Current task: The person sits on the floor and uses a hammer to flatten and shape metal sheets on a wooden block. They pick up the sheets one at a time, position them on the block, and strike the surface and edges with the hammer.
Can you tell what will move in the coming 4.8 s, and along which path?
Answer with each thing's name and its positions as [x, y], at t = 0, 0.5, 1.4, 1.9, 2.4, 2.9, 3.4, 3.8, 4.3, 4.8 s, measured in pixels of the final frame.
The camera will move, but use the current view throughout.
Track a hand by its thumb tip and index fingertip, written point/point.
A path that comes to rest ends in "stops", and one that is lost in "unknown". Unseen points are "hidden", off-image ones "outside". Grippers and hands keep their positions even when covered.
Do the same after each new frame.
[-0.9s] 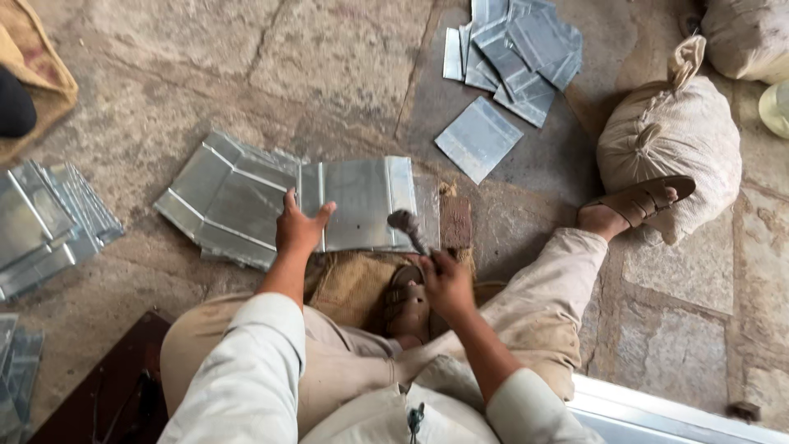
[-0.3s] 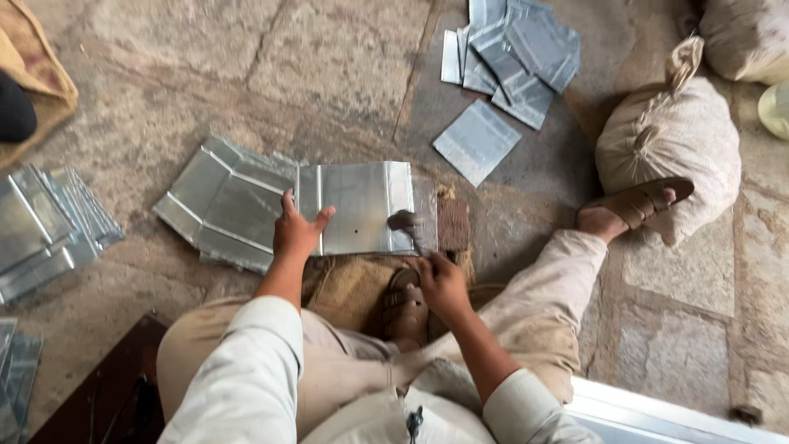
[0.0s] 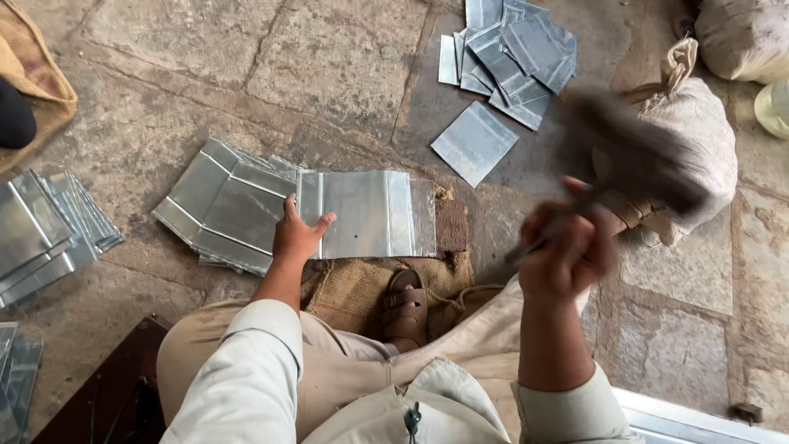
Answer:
hammer: [610, 176] [480, 162] [595, 252] [653, 184] [507, 152] [426, 206] [407, 233] [642, 236] [569, 128] [448, 159]
creased metal sheet with a small hole: [355, 215] [359, 216] [362, 219] [362, 226] stops
right hand: [570, 231]/[560, 205] [488, 217]/[486, 201] [510, 249]/[503, 233] [596, 236]/[590, 210] [506, 214]/[504, 201] [436, 237]/[437, 232] [418, 259]/[423, 248] [537, 250]/[536, 231] [537, 215]/[543, 190] [456, 208]/[461, 193]

